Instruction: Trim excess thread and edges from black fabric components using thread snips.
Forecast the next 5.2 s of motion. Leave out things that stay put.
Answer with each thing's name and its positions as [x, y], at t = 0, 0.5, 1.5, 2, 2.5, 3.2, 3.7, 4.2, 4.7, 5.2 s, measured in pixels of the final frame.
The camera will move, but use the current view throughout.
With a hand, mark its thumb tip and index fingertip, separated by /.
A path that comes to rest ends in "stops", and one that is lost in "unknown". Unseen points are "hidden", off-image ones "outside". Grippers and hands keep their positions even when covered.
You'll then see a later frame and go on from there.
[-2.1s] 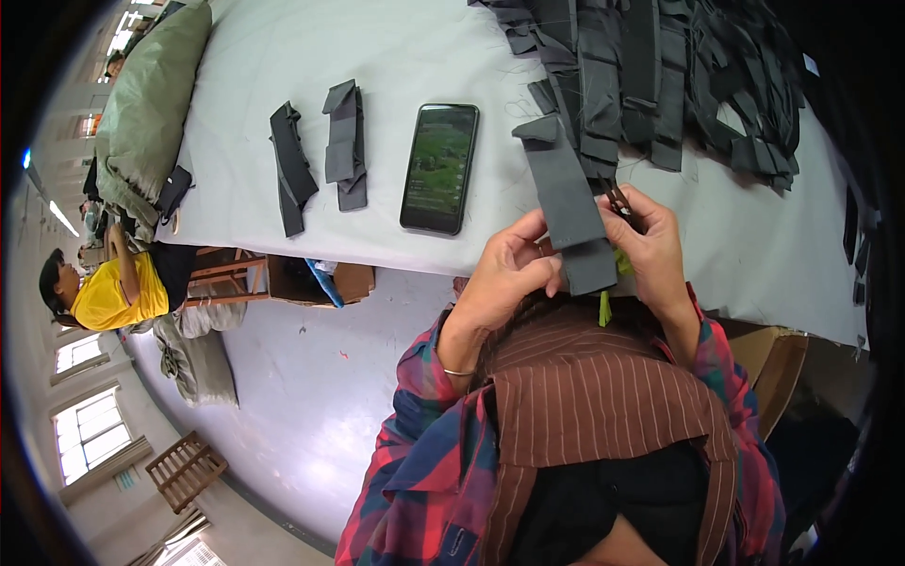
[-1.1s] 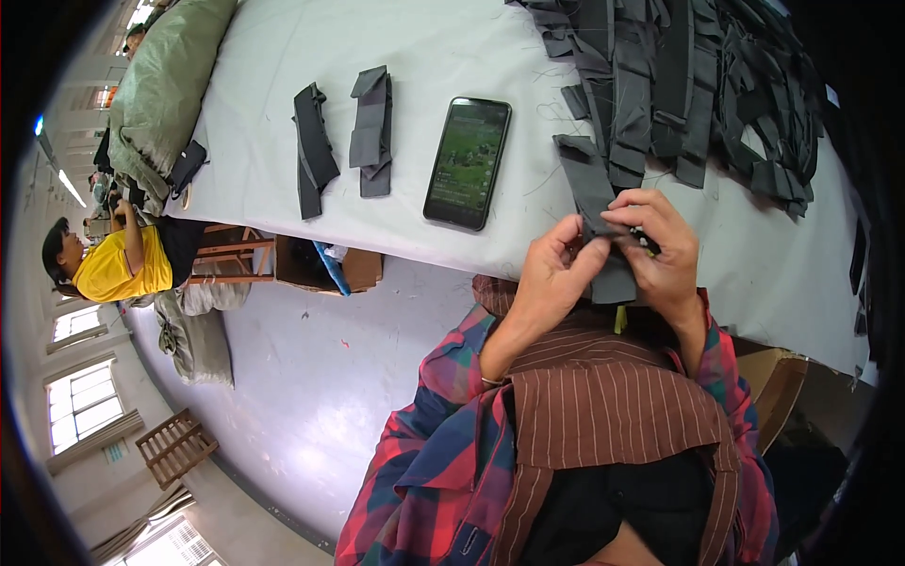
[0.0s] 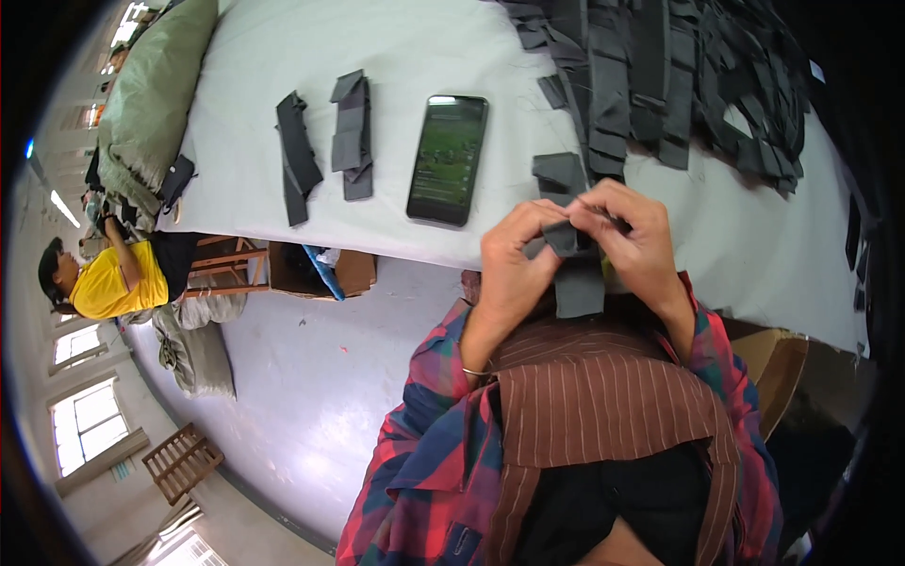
black thread snips with neon green cord: [611, 221] [620, 235] [622, 263] [622, 265] [615, 261] [617, 242] [677, 236] [622, 223] [632, 225] [658, 183]
dark fabric strip with pointed flap: [570, 233] [555, 234] hidden hidden [554, 236] [580, 240] [554, 212] [539, 200] [546, 206] [569, 212]
left hand: [568, 243]/[568, 222] [552, 217]/[551, 206] unknown
right hand: [575, 216]/[576, 206] [610, 248]/[605, 223] [616, 268]/[614, 258] [615, 269]/[612, 259] [607, 266]/[610, 258] [604, 260]/[596, 241] [642, 230]/[652, 252] [599, 226]/[593, 227] [608, 219]/[606, 231] [632, 174]/[632, 184]

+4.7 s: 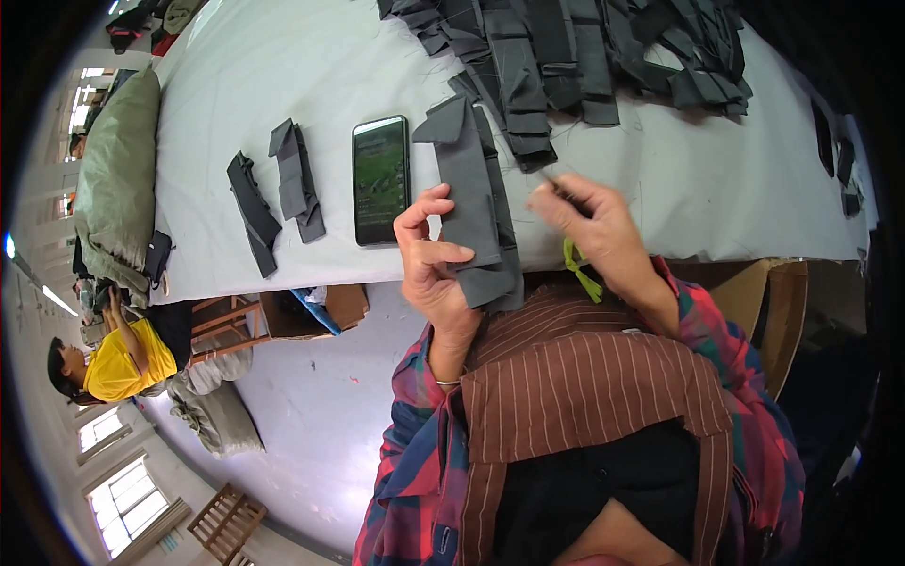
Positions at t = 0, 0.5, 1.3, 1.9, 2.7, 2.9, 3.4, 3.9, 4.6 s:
black thread snips with neon green cord: [568, 197] [586, 147] [565, 188] [584, 200] [579, 211] [575, 229] [579, 185] [577, 201] [592, 164]
dark fabric strip with pointed flap: [474, 202] [502, 203] [493, 197] [506, 200] [493, 190] [488, 196] [484, 180] [486, 190] [234, 212]
left hand: [508, 254]/[466, 257] [533, 261]/[495, 257] [510, 248]/[471, 251] [540, 248]/[517, 252] [516, 207]/[475, 168] [526, 198]/[464, 167] [505, 230]/[479, 169] [488, 219]/[473, 174] [249, 193]/[232, 202]
right hand: [541, 198]/[545, 209] [554, 146]/[562, 156] [540, 192]/[546, 201] [560, 203]/[539, 185] [556, 206]/[543, 182] [553, 219]/[538, 192] [560, 189]/[539, 153] [555, 197]/[532, 165] [568, 169]/[557, 164]

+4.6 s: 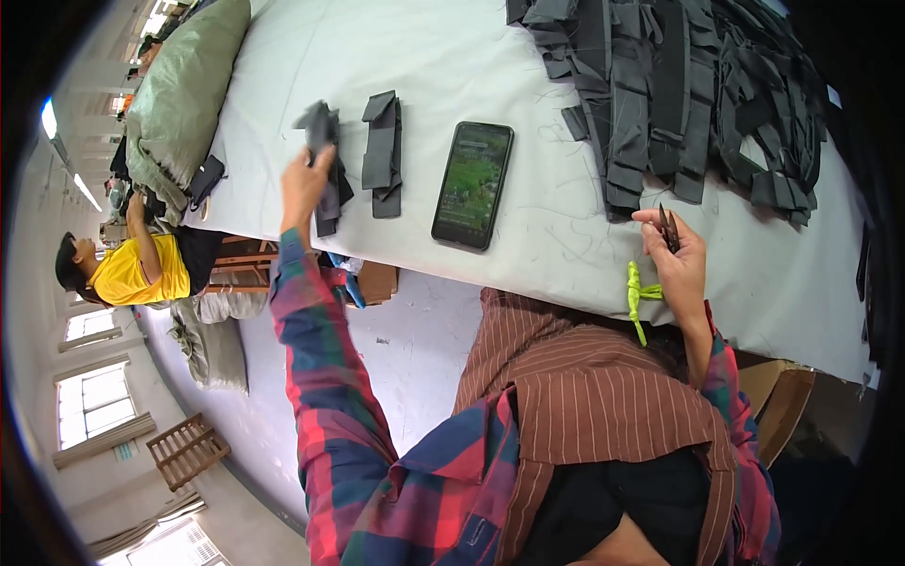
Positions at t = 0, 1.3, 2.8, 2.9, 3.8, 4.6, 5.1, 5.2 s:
black thread snips with neon green cord: [669, 232] [672, 234] [558, 273] [559, 274] [553, 293] [664, 229] [644, 155] [644, 155]
dark fabric strip with pointed flap: [322, 156] [338, 140] stops
dark fabric strip with folded ends: [383, 154] [368, 149] [482, 224] [483, 226] [479, 251] [352, 158] stops
left hand: [337, 142]/[315, 145] [354, 167]/[353, 157] [482, 243]/[474, 242] [485, 243]/[476, 243] [476, 268]/[468, 265] [347, 165]/[343, 151] [579, 265]/[601, 256] [581, 265]/[601, 254]
right hand: [648, 229]/[639, 221] [649, 235]/[640, 229] [561, 281]/[560, 256] [561, 283]/[559, 257] [563, 300]/[562, 284] [646, 225]/[648, 206] [614, 180]/[650, 129] [621, 179]/[645, 131]

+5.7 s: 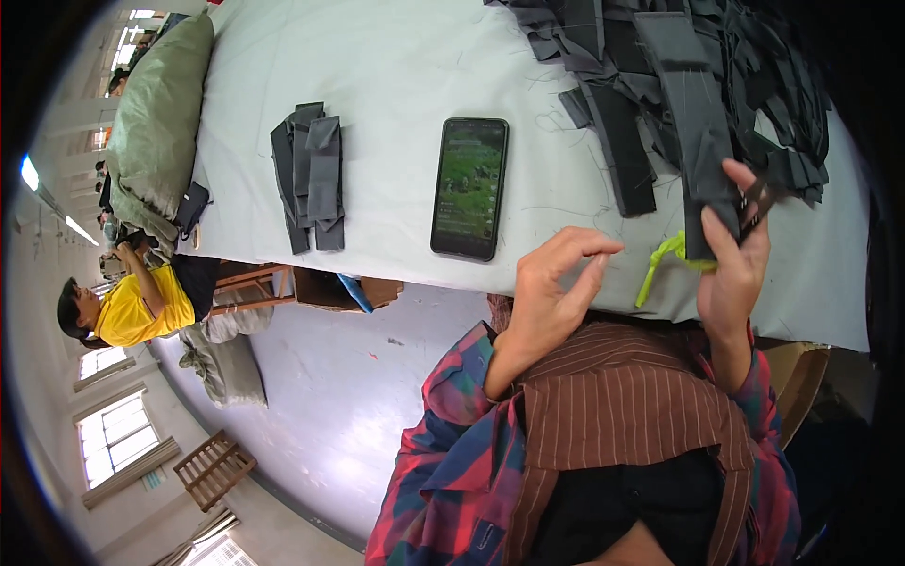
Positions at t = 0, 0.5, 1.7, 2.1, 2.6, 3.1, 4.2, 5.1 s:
black thread snips with neon green cord: [754, 207] [628, 294] [672, 220] [646, 221] [651, 215] [631, 265] [643, 261] [602, 297]
long dark fabric strip with loose threads: [699, 134] [588, 202] [612, 291] [597, 301] [586, 292] [574, 297] [578, 302] [585, 305]
left hand: [600, 261]/[613, 242] [548, 211]/[617, 220] [593, 272]/[604, 215] [618, 273]/[618, 203] [564, 213]/[588, 226] [533, 208]/[571, 228] [540, 220]/[581, 235] [540, 216]/[581, 227]
right hand: [708, 215]/[722, 164] [618, 309]/[608, 278] [651, 218]/[653, 218] [629, 234]/[627, 239] [624, 225]/[622, 222] [631, 278]/[631, 255] [624, 272]/[626, 254] [595, 309]/[599, 288]

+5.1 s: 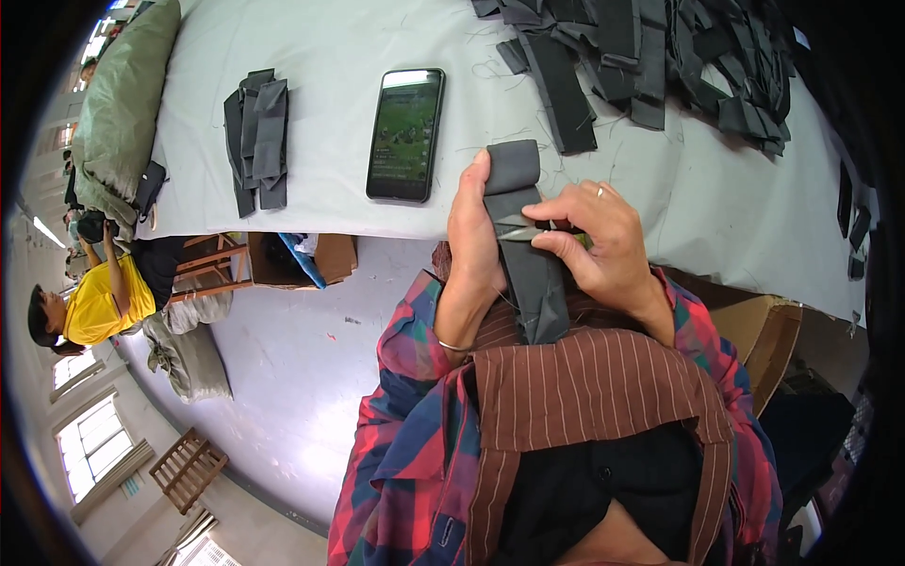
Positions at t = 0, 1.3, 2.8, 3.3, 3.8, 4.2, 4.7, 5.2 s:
black thread snips with neon green cord: [540, 229] [569, 238] [646, 170] [642, 168] stops
dark fabric strip with pointed flap: [250, 127] [250, 127] [265, 107] [195, 156] [269, 127] [256, 119] stops
dark fabric strip with folded ends: [271, 143] [271, 143] [285, 125] [191, 171] [270, 127] [275, 124] [301, 122] [282, 134]
long dark fabric strip with loose threads: [526, 245] [523, 243] [574, 203] stops
left hand: [471, 153]/[516, 165] [472, 158]/[506, 169] [296, 143]/[257, 118] [185, 166]/[193, 164] [284, 136]/[240, 135] [287, 140]/[263, 117] [305, 140]/[281, 122] [343, 152]/[299, 126]
right hand: [535, 242]/[536, 219] [537, 243]/[557, 244] [627, 171]/[622, 192] [623, 169]/[618, 191] stops

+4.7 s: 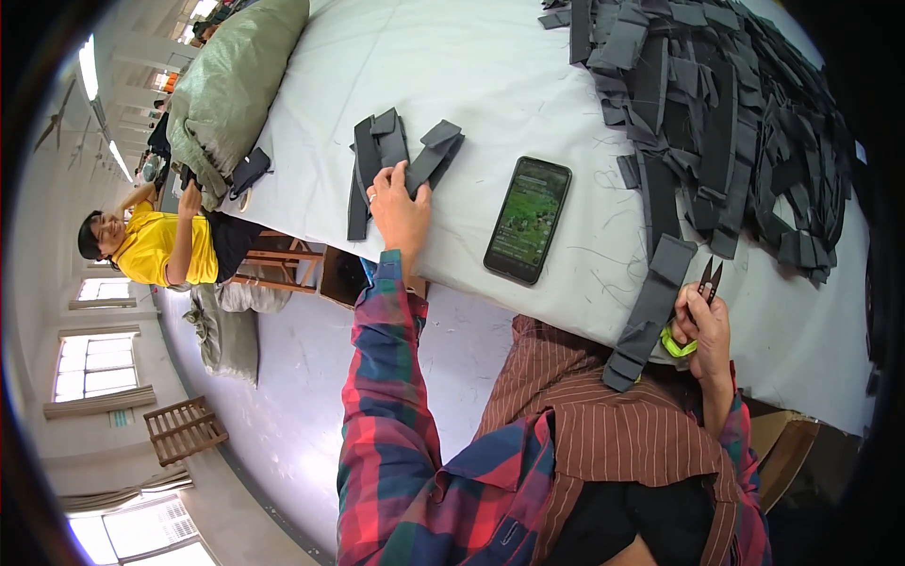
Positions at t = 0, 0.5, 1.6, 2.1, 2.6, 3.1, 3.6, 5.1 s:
black thread snips with neon green cord: [707, 287] [706, 285] [709, 279] [713, 284] [702, 276] [697, 282] [685, 286] [661, 277]
black smartphone: [527, 219] [527, 219] [335, 174] [214, 222] hidden hidden hidden hidden
long dark fabric strip with loose threads: [651, 313] [651, 313] [651, 313] [651, 313] [651, 313] [638, 306] [607, 312] [615, 313]
left hand: [423, 187]/[405, 162] [464, 214]/[428, 175] [321, 211]/[333, 188] [213, 234]/[215, 237] [198, 191]/[219, 178] [630, 298]/[637, 206] [612, 263]/[618, 253] [615, 256]/[611, 250]
right hand: [691, 288]/[683, 305] [689, 287]/[679, 305] [696, 281]/[688, 297] [698, 287]/[693, 301] [684, 278]/[675, 294] [680, 292]/[669, 312] [665, 297]/[654, 319] [648, 290]/[656, 269]

